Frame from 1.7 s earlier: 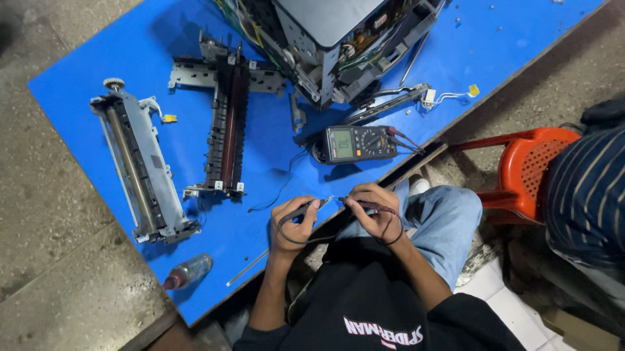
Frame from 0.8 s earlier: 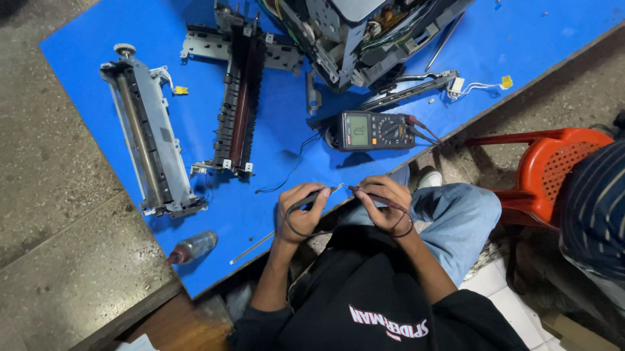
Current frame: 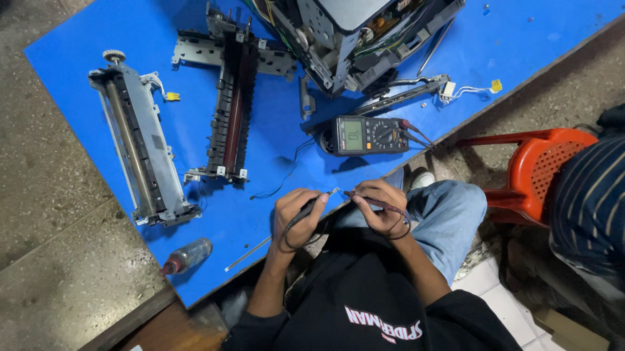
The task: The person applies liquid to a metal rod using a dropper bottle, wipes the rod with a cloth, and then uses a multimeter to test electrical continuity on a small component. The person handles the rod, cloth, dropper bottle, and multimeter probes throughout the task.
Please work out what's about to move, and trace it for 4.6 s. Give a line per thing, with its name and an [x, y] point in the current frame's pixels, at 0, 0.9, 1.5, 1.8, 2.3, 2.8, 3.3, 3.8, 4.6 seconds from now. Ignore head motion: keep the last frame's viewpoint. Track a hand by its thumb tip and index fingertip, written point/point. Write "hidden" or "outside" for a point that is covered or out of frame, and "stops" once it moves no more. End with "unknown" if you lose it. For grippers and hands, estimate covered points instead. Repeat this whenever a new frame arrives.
long thin metal rod: [272, 237] [272, 237] [272, 237] [272, 237] [272, 237] [272, 237] [272, 237] [272, 237] [315, 226]
black multimeter probe: [306, 208] [303, 212] [308, 207] [316, 189] [318, 194] [321, 196] [314, 194] [299, 185] [300, 183]
red multimeter probe: [369, 201] [371, 201] [367, 204] [350, 201] [344, 208] [334, 214] [324, 207] [311, 195] [314, 199]
left hand: [325, 195]/[322, 196] [324, 196]/[323, 196] [325, 200]/[325, 191] [323, 197]/[323, 188] [328, 205]/[327, 194] [327, 205]/[329, 196] [324, 201]/[324, 192] [314, 192]/[310, 185] [314, 188]/[311, 183]
right hand: [355, 195]/[360, 193] [354, 194]/[361, 193] [349, 204]/[357, 197] [340, 205]/[344, 200] [336, 212]/[340, 202] [329, 214]/[332, 208] [337, 212]/[338, 209] [348, 200]/[353, 186] [371, 203]/[374, 201]

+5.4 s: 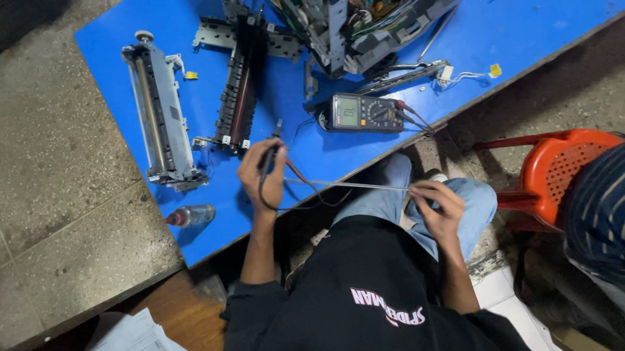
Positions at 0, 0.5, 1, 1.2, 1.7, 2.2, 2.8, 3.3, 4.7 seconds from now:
long thin metal rod: [347, 184] [432, 194] [467, 187] [470, 185] [442, 174] [448, 185] [488, 232] [476, 236] [467, 239]
black multimeter probe: [271, 151] [270, 109] [293, 110] [299, 106] stops
red multimeter probe: [289, 163] [269, 117] [293, 128] [295, 117] stops
left hand: [282, 149]/[276, 142] [279, 127]/[284, 97] [292, 118]/[290, 95] [311, 121]/[305, 103] [441, 189]/[450, 177] [445, 197]/[456, 189] [441, 238]/[444, 243] [433, 245]/[439, 248] [442, 246]/[445, 242]
right hand: [415, 194]/[416, 189] [485, 228]/[486, 227] [490, 229]/[496, 229] [485, 227]/[492, 229] [452, 242]/[465, 243] [458, 251]/[465, 242] [488, 238]/[508, 209] [490, 235]/[485, 225] [496, 237]/[480, 233]

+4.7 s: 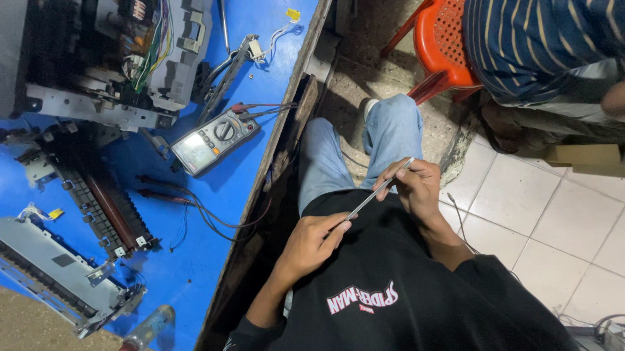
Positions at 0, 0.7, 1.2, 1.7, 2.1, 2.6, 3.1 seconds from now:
long thin metal rod: [375, 193] [387, 189] [350, 186] [371, 74] outside outside outside
left hand: [348, 225]/[354, 215] [342, 228]/[342, 221] [300, 250]/[305, 244] [246, 237]/[253, 231] [215, 106]/[218, 108] outside [290, 65]/[299, 62]
right hand: [400, 170]/[387, 175] [420, 157]/[406, 170] [376, 151]/[370, 138] [419, 35]/[417, 25] outside outside [371, 236]/[374, 243]

